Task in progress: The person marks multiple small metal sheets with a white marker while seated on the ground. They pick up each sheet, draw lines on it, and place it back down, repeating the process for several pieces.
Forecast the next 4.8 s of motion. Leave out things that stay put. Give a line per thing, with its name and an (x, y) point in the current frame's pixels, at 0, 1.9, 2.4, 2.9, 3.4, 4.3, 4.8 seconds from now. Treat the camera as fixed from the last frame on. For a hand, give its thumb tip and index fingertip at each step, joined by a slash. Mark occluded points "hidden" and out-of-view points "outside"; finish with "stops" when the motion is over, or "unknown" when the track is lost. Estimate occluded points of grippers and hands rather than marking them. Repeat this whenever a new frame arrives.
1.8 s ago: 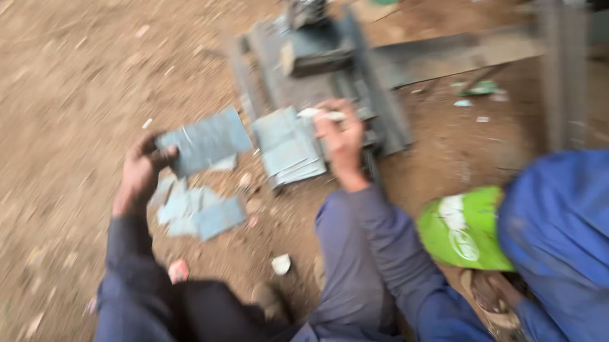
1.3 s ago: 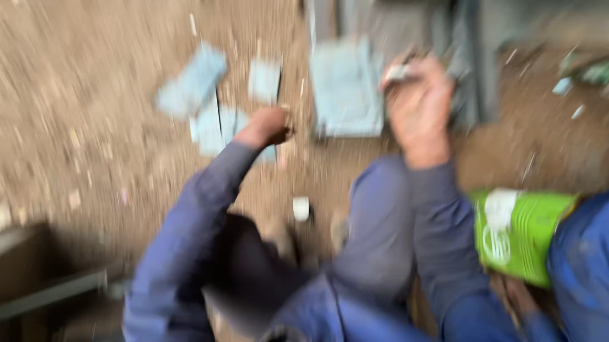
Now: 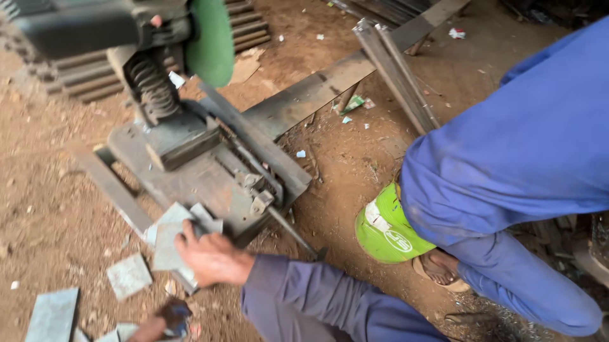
white marker: hidden hidden (232, 233) (230, 281) (202, 285) (201, 329) outside
small tape measure: (175, 318) (114, 295) (145, 300) (161, 294) (152, 307) (184, 321) (142, 319)
grey metal sheet: (173, 245) (189, 261) (207, 281) (203, 304) stops
left hand: (185, 306)/(184, 296) (135, 292)/(121, 284) (156, 297)/(150, 297) (171, 294)/(166, 292) (162, 304)/(157, 305) (193, 320)/(185, 322) (151, 319)/(143, 322)
right hand: (205, 266)/(189, 232) (204, 213)/(204, 214) (212, 238)/(216, 231) (231, 276)/(212, 267) (201, 286)/(199, 280) (205, 329)/(202, 325) (175, 340)/(171, 333)

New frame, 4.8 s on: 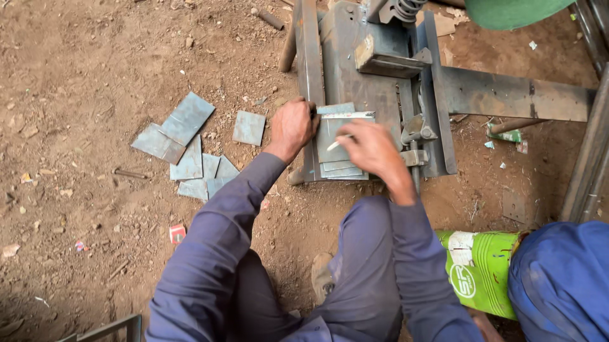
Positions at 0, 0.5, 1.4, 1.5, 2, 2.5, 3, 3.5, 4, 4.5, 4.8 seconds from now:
white marker: (338, 143) (371, 99) (381, 83) (372, 90) (375, 89) (379, 95) (386, 99) (390, 111) (398, 112) (402, 117) (424, 114)
small tape measure: (313, 111) (299, 89) (314, 100) (318, 104) hidden hidden hidden hidden hidden hidden hidden
grey metal sheet: (341, 139) (339, 126) (351, 112) (349, 112) (359, 112) (363, 116) (369, 121) (371, 127) (377, 128) (382, 130) (390, 134)
left hand: (319, 115)/(311, 114) (311, 86)/(297, 78) (332, 109)/(332, 92) (331, 111)/(335, 96) (344, 109)/(346, 97) (350, 115)/(351, 102) (356, 120)/(357, 109) (360, 127)/(361, 116) (366, 128)/(366, 116) (371, 130)/(371, 119) (374, 133)/(371, 124)
right hand: (341, 136)/(341, 130) (365, 99)/(374, 95) (376, 86)/(381, 79) (367, 91)/(372, 83) (371, 91)/(375, 84) (375, 96)/(379, 90) (383, 101)/(386, 95) (385, 113)/(388, 106) (394, 114)/(398, 107) (398, 119)/(400, 113) (422, 114)/(421, 109)

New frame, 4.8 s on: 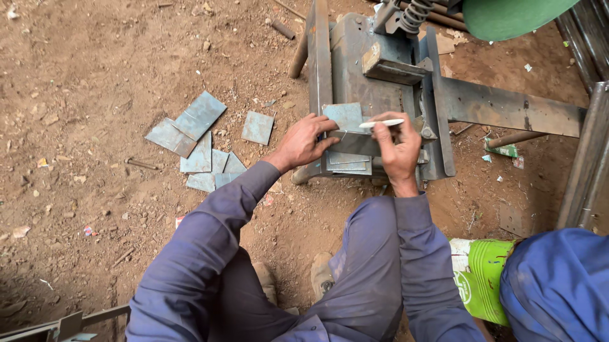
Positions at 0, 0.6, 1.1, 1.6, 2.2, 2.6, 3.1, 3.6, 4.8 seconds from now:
white marker: (381, 123) (405, 129) (367, 150) (370, 145) (386, 124) (383, 120) (381, 114) (380, 119) (317, 126)
small tape measure: hidden hidden (314, 123) (300, 122) (286, 134) (329, 139) (293, 118) stops
grey metal sheet: (354, 143) (218, 113) (199, 134) stops
blue-grey metal sheet: (343, 116) (343, 116) (343, 116) (341, 130) (336, 138) (345, 132) stops
left hand: (336, 141)/(334, 132) (208, 108)/(170, 110) (316, 134)/(315, 101) (307, 127)/(302, 115) (298, 142)/(286, 133) (353, 167)/(333, 100) (300, 121)/(298, 116) (298, 123)/(294, 121) (300, 124)/(294, 124)
right hand: (378, 123)/(378, 119) (415, 117)/(402, 122) (358, 149)/(366, 145) (357, 146)/(365, 145) (373, 117)/(376, 113) (331, 140)/(328, 140) (365, 109)/(365, 107) (366, 117)/(370, 107) (319, 129)/(319, 123)

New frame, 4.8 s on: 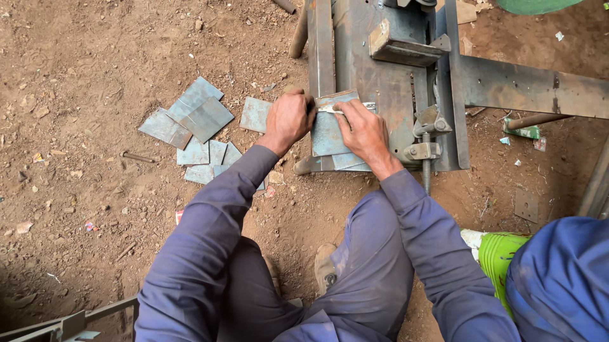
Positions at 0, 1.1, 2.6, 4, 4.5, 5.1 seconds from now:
white marker: (333, 111) (361, 106) (354, 126) (353, 130) (350, 141) (354, 133)
small tape measure: (310, 105) (298, 95) hidden hidden hidden hidden
blue-grey metal sheet: (333, 133) (344, 129) (341, 146) (342, 151) stops
left hand: (315, 108)/(308, 108) (312, 96)/(301, 88) (329, 145)/(323, 129) (329, 151)/(326, 135) stops
right hand: (336, 115)/(336, 108) (357, 111)/(359, 104) (348, 131)/(353, 122) (347, 135)/(353, 126) (348, 143)/(351, 136) (349, 136)/(354, 128)

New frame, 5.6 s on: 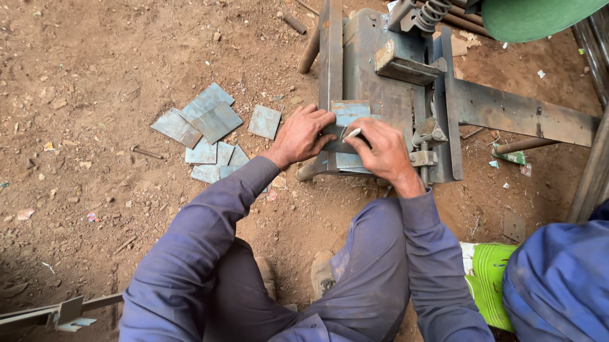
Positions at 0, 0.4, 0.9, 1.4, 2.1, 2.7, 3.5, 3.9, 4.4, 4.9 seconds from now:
white marker: (352, 134) (380, 115) (412, 115) (388, 125) hidden hidden hidden (367, 126) (391, 127) (391, 133)
small tape measure: hidden hidden hidden (273, 116) (321, 107) (300, 140) (329, 142) (333, 135) (316, 122) (321, 126)
blue-grey metal sheet: (343, 141) (350, 140) (283, 97) (210, 129) stops
blue metal sheet with rusty edge: (351, 111) (351, 111) (351, 111) (351, 111) (351, 131) (346, 142) (346, 152) stops
left hand: (334, 140)/(331, 124) (331, 139)/(331, 125) (256, 81)/(256, 82) (283, 118)/(275, 109) (330, 111)/(324, 104) (315, 149)/(302, 149) (351, 149)/(331, 116) (348, 146)/(333, 124) (322, 126)/(316, 121) (324, 127)/(318, 124)
right hand: (350, 135)/(352, 128) (374, 116)/(375, 110) (412, 111)/(421, 98) (377, 127)/(378, 120) (337, 171)/(373, 133) (371, 160)/(370, 129) (329, 154)/(324, 143) (358, 129)/(355, 126) (379, 121)/(383, 124) (378, 131)/(384, 129)

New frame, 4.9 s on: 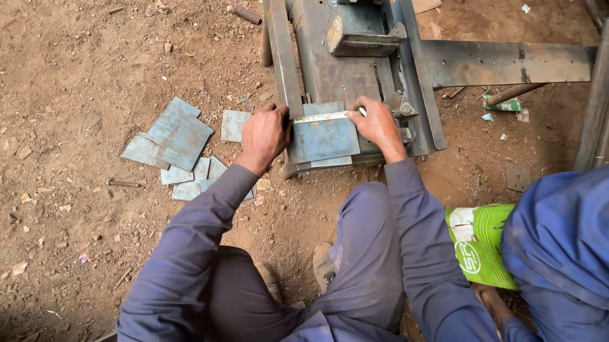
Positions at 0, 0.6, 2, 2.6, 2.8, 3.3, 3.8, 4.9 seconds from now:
white marker: (363, 111) (364, 106) (312, 125) (324, 136) (328, 140) (325, 112) (328, 119) (325, 126)
small tape measure: (285, 121) (281, 119) (280, 126) (280, 125) (279, 124) (269, 134) hidden hidden
blue metal sheet with rusty edge: (324, 139) (324, 139) (324, 139) (324, 139) (324, 139) (317, 143) (320, 147) (317, 151)
left hand: (289, 121)/(283, 119) (289, 123)/(284, 122) (284, 130)/(278, 129) (283, 129)/(278, 128) (283, 127)/(277, 126) (289, 147)/(273, 143) (295, 149)/(288, 139) (294, 156)/(285, 145)
right hand: (348, 113)/(354, 109) (349, 109)/(356, 97) (309, 126)/(310, 122) (309, 133)/(311, 131) (323, 140)/(323, 137) (322, 114)/(320, 112) (325, 121)/(326, 115) (322, 128)/(325, 122)

